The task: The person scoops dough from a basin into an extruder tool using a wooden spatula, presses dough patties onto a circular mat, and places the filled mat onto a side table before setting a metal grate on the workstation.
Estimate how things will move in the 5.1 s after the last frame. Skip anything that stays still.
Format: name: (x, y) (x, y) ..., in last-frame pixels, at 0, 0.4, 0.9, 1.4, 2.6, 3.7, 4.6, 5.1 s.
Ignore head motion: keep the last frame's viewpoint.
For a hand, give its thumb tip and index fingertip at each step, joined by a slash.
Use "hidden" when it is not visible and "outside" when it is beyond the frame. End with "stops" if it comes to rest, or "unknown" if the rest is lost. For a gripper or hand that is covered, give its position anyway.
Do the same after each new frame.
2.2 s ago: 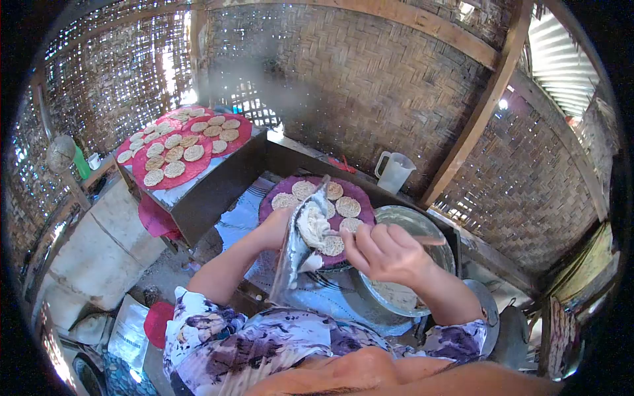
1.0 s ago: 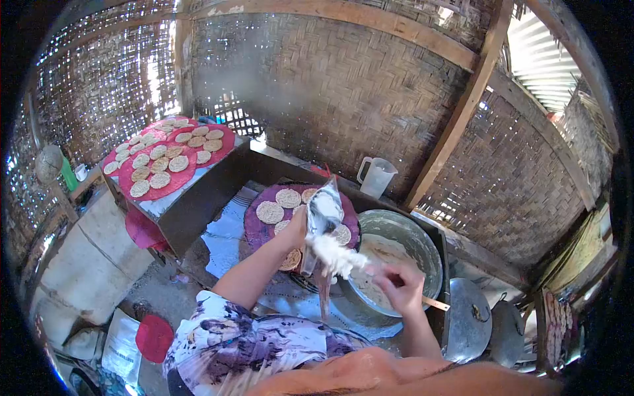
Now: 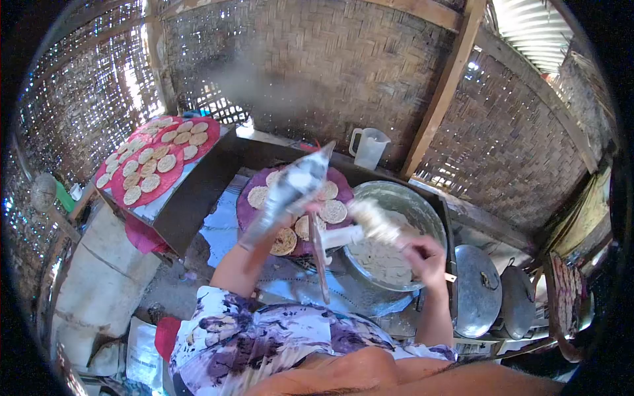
metal extruder barrel with handles: (292, 190) (291, 185) (258, 181) (299, 205) (256, 217) (271, 208) (257, 216) (256, 216)
wooden extruder plunger: (322, 247) (304, 263) (295, 243) (346, 198) (319, 213) (276, 186) (265, 196) (266, 201)
dough spatula with dark wooden handle: (394, 236) (342, 234) (350, 274) (370, 253) hidden hidden (390, 271) (390, 271)
left hand: (320, 189)/(320, 183) (284, 207)/(290, 202) (265, 198)/(269, 188) (325, 196)/(316, 188) (270, 210)/(273, 177) (288, 222)/(288, 202) (214, 172)/(229, 172) (216, 173)/(229, 177)
right hand: (404, 251)/(406, 245) (359, 244)/(364, 234) (364, 282)/(367, 272) (379, 266)/(380, 265) (363, 215)/(308, 223) (286, 237)/(292, 184) (305, 222)/(304, 235) (308, 237)/(308, 242)

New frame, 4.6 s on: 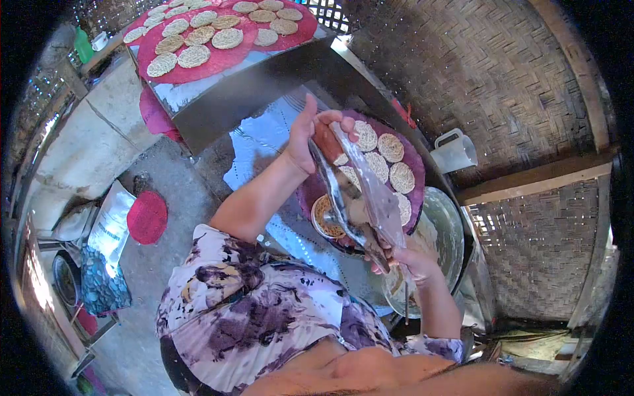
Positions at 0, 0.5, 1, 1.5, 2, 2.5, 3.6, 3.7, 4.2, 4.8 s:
metal extruder barrel with handles: (342, 203) (341, 203) (377, 212) (421, 244) (398, 271) (344, 264) stops
wooden extruder plunger: (374, 193) (372, 203) (415, 211) (454, 270) (424, 294) (361, 294) (324, 267) stops
purple mesh mat with dough patties: (369, 173) (369, 173) (369, 173) (369, 173) (369, 173) (369, 173) (362, 179) (365, 181) (368, 183) (380, 186)
white ring mold: (330, 216) (330, 216) (330, 216) (330, 216) (333, 214) (326, 196) (271, 184) stops
left hand: (306, 97)/(335, 118) (309, 102)/(332, 126) (344, 169)/(355, 150) (326, 237)/(331, 190) (329, 244)/(336, 184) (336, 221)/(323, 160) (307, 158)/(301, 143) (304, 156)/(299, 143) (314, 156)/(304, 146) (336, 152)/(330, 147)
right hand: (396, 251)/(375, 247) (385, 264)/(374, 254) (412, 290)/(400, 257) (427, 326)/(419, 279) (399, 340)/(399, 314) (359, 329)/(371, 311) (420, 178)/(425, 170) (418, 175)/(421, 169) (430, 187)/(433, 169) (435, 191)/(441, 174)

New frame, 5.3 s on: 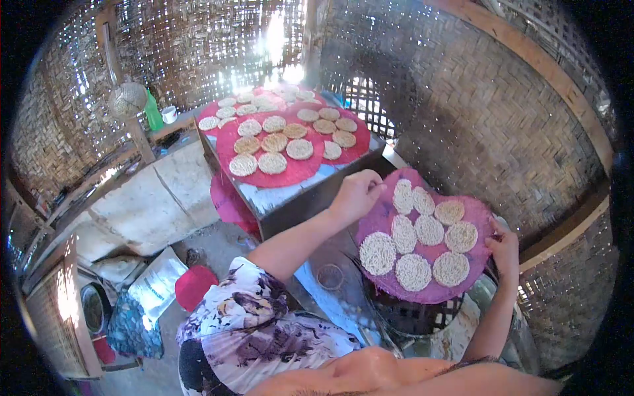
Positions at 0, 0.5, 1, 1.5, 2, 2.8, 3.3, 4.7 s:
purple mesh mat with dough patties: (424, 238) (292, 119) (281, 113) (271, 114) stops
red round mesh mat: hidden hidden hidden hidden (261, 224) (261, 224) (253, 219) (243, 215)
magenta round mesh mat: (230, 203) (230, 203) (230, 203) (230, 203) (230, 203) (224, 175) (216, 176) (216, 176)
left hand: (384, 188)/(378, 183) (253, 87)/(250, 88) (243, 99)/(240, 98) (201, 185)/(199, 189) (223, 210)/(219, 213) (237, 200)/(238, 201) (240, 222)/(241, 217) (218, 212)/(219, 210)
right hand: (490, 244)/(491, 218) (352, 113)/(353, 99) (325, 105)/(327, 99) (319, 116)/(325, 100) (368, 290)/(377, 274) (356, 334)/(367, 321) (343, 331)/(354, 318) (326, 344)/(336, 329)

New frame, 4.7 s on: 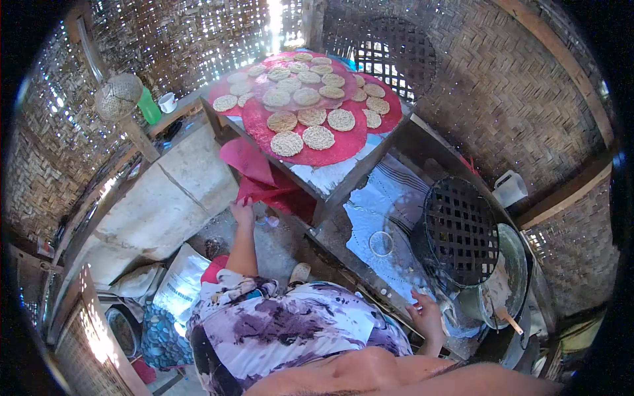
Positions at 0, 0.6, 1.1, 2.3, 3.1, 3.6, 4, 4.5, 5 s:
red round mesh mat: (275, 196) (284, 198) (268, 198) (360, 225) (464, 261) (432, 253) (421, 238) (276, 263) (229, 207)
magenta round mesh mat: (248, 161) (249, 163) (268, 199) stops
left hand: (247, 197)/(247, 195) (255, 176)/(257, 171) (242, 208)/(238, 200) (393, 249)/(414, 181) (476, 274)/(508, 233) (456, 275)/(492, 241) (368, 220)/(390, 188) (206, 243)/(219, 230) (197, 198)/(202, 187)
right hand: (408, 309)/(413, 293) (399, 318)/(404, 303) (397, 323)/(404, 309) (390, 288)/(373, 273) (433, 285)/(425, 262) (443, 285)/(464, 264) (459, 287)/(479, 272) (375, 307)/(382, 284) (369, 305)/(379, 286)

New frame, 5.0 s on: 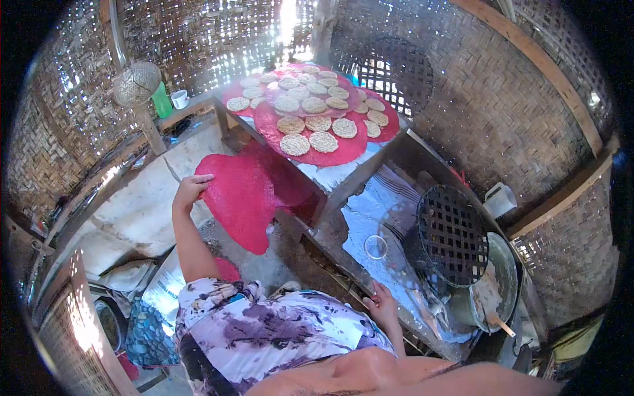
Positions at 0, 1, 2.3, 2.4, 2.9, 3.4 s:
red round mesh mat: (238, 198) (281, 197) hidden hidden hidden hidden
left hand: (207, 187)/(213, 177) (274, 176)/(273, 172) (429, 225)/(419, 212) (456, 234)/(449, 219) (504, 249)/(502, 234) (507, 274)/(509, 263)
right hand: (365, 300)/(374, 284) (342, 275)/(352, 264) outside outside outside (522, 360)/(524, 360)

